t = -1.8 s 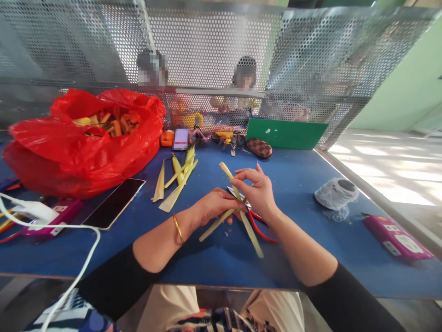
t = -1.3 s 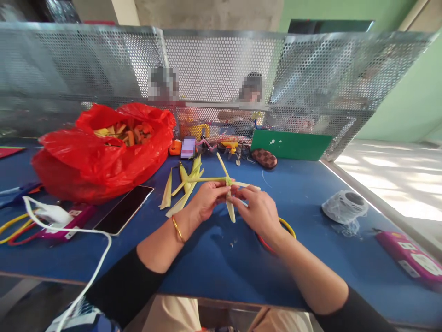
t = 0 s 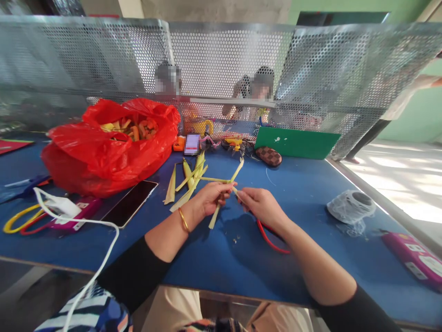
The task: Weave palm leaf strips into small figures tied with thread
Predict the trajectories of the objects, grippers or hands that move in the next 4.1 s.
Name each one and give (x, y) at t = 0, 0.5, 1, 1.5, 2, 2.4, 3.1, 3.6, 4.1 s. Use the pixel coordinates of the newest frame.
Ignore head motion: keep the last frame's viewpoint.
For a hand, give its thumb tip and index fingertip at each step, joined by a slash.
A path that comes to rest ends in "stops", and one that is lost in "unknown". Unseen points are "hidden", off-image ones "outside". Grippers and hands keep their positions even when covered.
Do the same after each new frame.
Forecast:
woven palm leaf figure: (231, 184) (240, 194) (244, 195) (246, 202) (251, 201) (238, 181) (235, 180) (236, 186) (243, 203)
left hand: (237, 184)/(236, 187) (247, 192)/(239, 201) (251, 192)/(246, 202) (260, 212)/(252, 224) (256, 202)/(254, 209) (243, 185)/(244, 183) (237, 183)/(240, 180) (249, 188)/(237, 193) (257, 213)/(245, 223)
right hand: (238, 189)/(243, 205) (242, 184)/(243, 193) (246, 179)/(252, 195) (235, 192)/(239, 202) (250, 179)/(245, 186) (234, 194)/(236, 204) (241, 188)/(241, 199) (238, 196)/(243, 204) (235, 197)/(238, 201)

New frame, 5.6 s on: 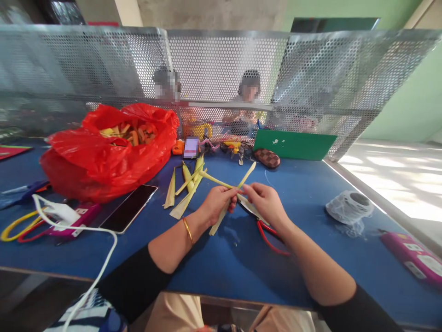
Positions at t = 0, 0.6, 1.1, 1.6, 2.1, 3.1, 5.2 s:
woven palm leaf figure: (237, 190) (241, 196) (235, 184) (239, 177) (233, 182) (240, 196) (232, 192)
left hand: (241, 188)/(239, 198) (248, 196)/(248, 198) (240, 187)/(239, 184) (238, 187)/(242, 176) (232, 178)/(234, 182) (246, 195)/(247, 198) (233, 186)/(238, 190)
right hand: (241, 186)/(246, 201) (251, 178)/(251, 188) (233, 199)/(236, 208) (245, 186)/(245, 193) (250, 187)/(240, 187) (244, 186)/(249, 190) (236, 196)/(234, 201)

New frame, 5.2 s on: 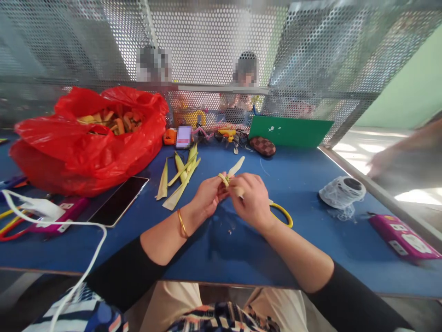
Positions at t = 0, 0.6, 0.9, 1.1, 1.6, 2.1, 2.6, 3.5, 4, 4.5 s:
woven palm leaf figure: (227, 181) (230, 179) (220, 178) (227, 180) (234, 183) (232, 181) (232, 181) (232, 180) (235, 181) (234, 186)
left hand: (228, 175)/(233, 179) (233, 179)/(235, 180) (226, 178)/(224, 179) (237, 183)/(231, 183) (244, 190)/(239, 195) (243, 186)/(237, 190) (244, 186)/(234, 191) (242, 186)/(232, 186) (244, 189)/(234, 187) (238, 197)/(239, 197)
right hand: (230, 185)/(228, 190) (236, 176)/(239, 184) (235, 192)/(221, 188) (233, 185)/(227, 187) (239, 180)/(240, 188) (249, 180)/(243, 178) (243, 169)/(239, 167) (239, 178)/(236, 181) (239, 180)/(239, 183) (231, 184)/(235, 190)

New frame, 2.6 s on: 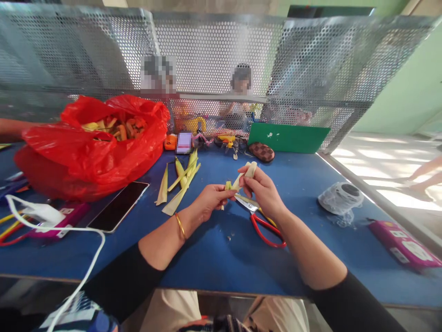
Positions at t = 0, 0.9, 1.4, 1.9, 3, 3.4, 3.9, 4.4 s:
woven palm leaf figure: (231, 186) (231, 185) (234, 186) (233, 192) (241, 201) (234, 191) (222, 183) (224, 178)
left hand: (243, 191)/(234, 196) (241, 191)/(231, 191) (243, 194)/(234, 192) (238, 202)/(238, 202) (251, 208)/(246, 212) (243, 195)/(237, 200) (236, 185)/(229, 191) (237, 185)/(230, 185)
right hand: (242, 175)/(238, 173) (238, 183)/(235, 186) (238, 185)/(239, 188) (230, 190)/(234, 195) (241, 174)/(242, 180) (240, 187)/(240, 194) (220, 208)/(220, 209) (224, 195)/(224, 199)

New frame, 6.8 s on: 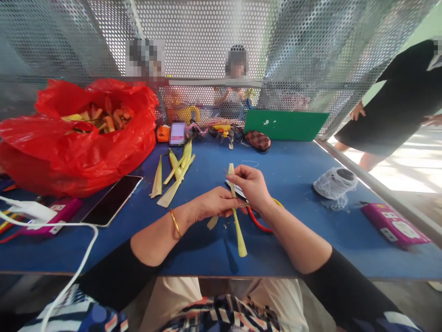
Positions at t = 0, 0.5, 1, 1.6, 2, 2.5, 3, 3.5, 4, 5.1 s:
woven palm leaf figure: (233, 198) (219, 166) (220, 168) (222, 173) (231, 196) (231, 191) (227, 185) (220, 167) (220, 168) (234, 200)
left hand: (254, 205)/(247, 216) (225, 169)/(226, 166) (224, 170)/(226, 167) (230, 173)/(228, 176) (243, 195)/(237, 205) (244, 187)/(240, 199) (236, 182)/(232, 190) (225, 172)/(225, 169) (225, 173)/(224, 168) (242, 194)/(243, 203)
right hand: (225, 175)/(233, 181) (219, 184)/(224, 191) (221, 182)/(227, 195) (228, 183)/(232, 192) (221, 183)/(224, 188) (229, 169)/(229, 180) (234, 178)/(232, 185) (227, 174)/(233, 187) (218, 181)/(229, 195) (225, 178)/(229, 184)

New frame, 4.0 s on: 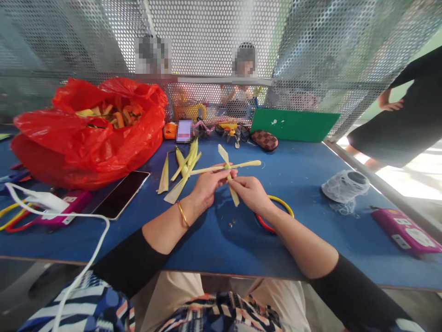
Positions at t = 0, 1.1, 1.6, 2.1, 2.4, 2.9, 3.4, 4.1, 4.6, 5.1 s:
woven palm leaf figure: (228, 167) (241, 199) (224, 174) (228, 176) (234, 179) (229, 174) (233, 173) stops
left hand: (233, 172)/(232, 167) (249, 194)/(250, 203) (226, 169)/(234, 167) (233, 171)/(236, 173) (235, 177)/(241, 174) (237, 175)/(234, 172) (241, 178)/(236, 179) (239, 177)/(233, 177) stops
right hand: (226, 180)/(237, 194) (233, 177)/(236, 184) (229, 185)/(226, 185) (230, 182)/(229, 187) (238, 175)/(239, 179) (234, 177)/(238, 181) (237, 174)/(236, 180) (242, 175)/(241, 174) (239, 168)/(233, 170) (240, 173)/(238, 175)

